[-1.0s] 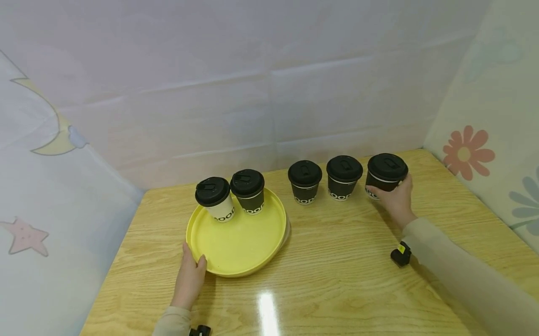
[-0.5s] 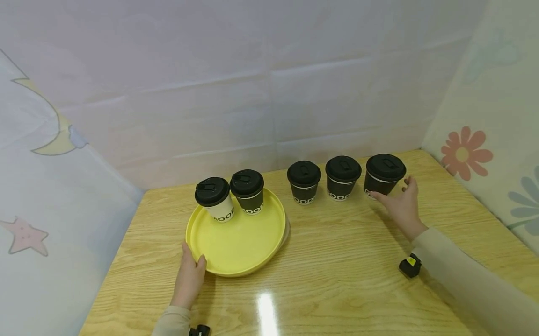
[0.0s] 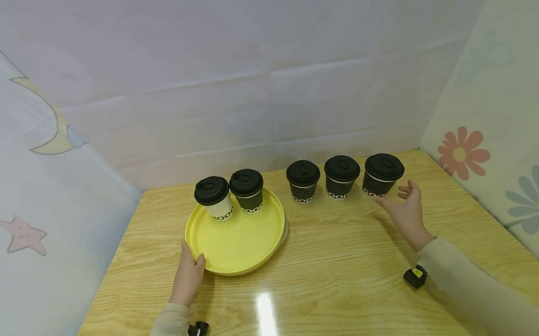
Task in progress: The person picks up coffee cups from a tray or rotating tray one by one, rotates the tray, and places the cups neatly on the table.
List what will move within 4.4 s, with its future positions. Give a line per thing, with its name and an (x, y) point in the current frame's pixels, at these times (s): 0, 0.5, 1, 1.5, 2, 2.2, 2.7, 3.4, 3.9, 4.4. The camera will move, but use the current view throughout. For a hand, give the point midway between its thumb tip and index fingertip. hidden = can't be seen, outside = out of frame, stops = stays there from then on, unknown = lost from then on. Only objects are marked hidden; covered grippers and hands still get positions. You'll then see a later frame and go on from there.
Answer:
right hand: (401, 186) (388, 191) (374, 197) (365, 199) (358, 201) (354, 202) (345, 205) unknown

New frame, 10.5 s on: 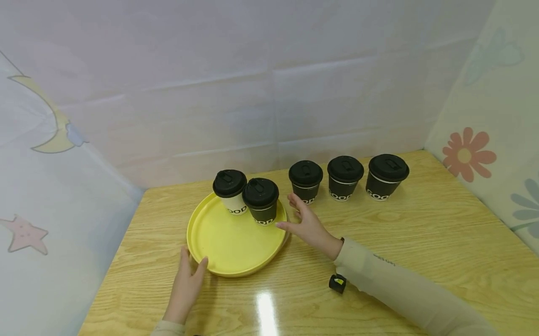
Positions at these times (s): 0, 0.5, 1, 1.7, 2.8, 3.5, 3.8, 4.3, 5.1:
black coffee cup with black lid: (262, 202) (262, 203) (263, 206) (264, 210) (263, 217) (263, 217) (262, 218) (263, 218) (272, 210)
white coffee cup with black lid: (232, 192) (233, 192) (237, 191) (240, 191) (246, 190) stops

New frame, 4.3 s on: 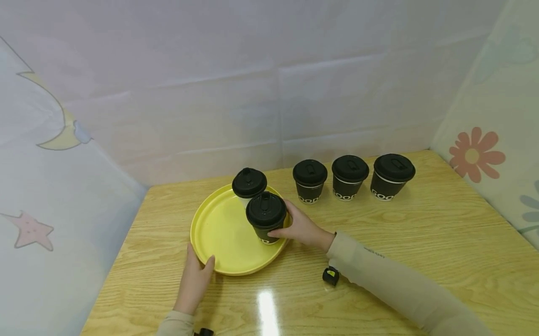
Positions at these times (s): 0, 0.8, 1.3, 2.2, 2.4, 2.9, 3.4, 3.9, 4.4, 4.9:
black coffee cup with black lid: (267, 217) (276, 210) (290, 209) (301, 208) (306, 208) (312, 207) (318, 206) (325, 205) (331, 204) (339, 204)
right hand: (275, 215) (285, 211) (296, 208) (307, 207) (311, 207) (319, 205) (324, 205) (332, 203) (338, 202) (344, 201)

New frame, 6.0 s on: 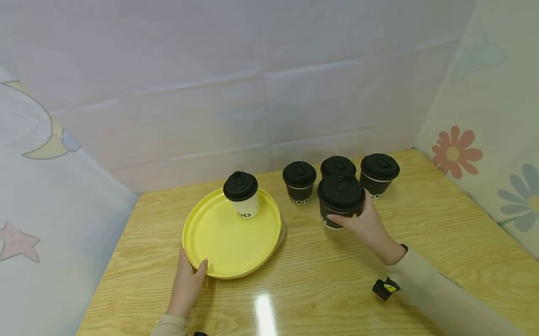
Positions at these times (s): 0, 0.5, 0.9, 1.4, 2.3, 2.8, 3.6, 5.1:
black coffee cup with black lid: (339, 203) (347, 202) (352, 202) (359, 202) (370, 202) (380, 201) (395, 200) (415, 199)
right hand: (347, 200) (354, 200) (359, 200) (366, 200) (374, 198) (380, 197) (397, 197) (420, 193)

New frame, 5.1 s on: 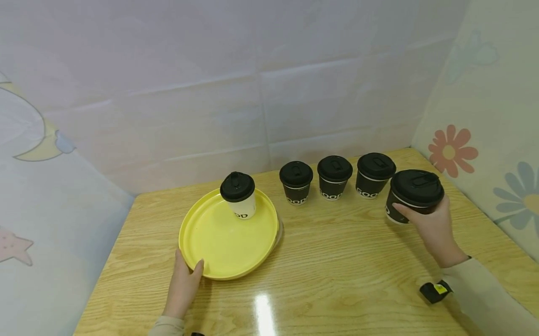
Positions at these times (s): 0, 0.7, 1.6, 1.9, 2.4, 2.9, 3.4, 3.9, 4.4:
black coffee cup with black lid: (412, 198) (419, 195) (422, 188) (422, 186) (420, 182) (419, 179) stops
right hand: (416, 192) (426, 189) (430, 181) (432, 181) (431, 176) (429, 172) (429, 172) (425, 170) (423, 168)

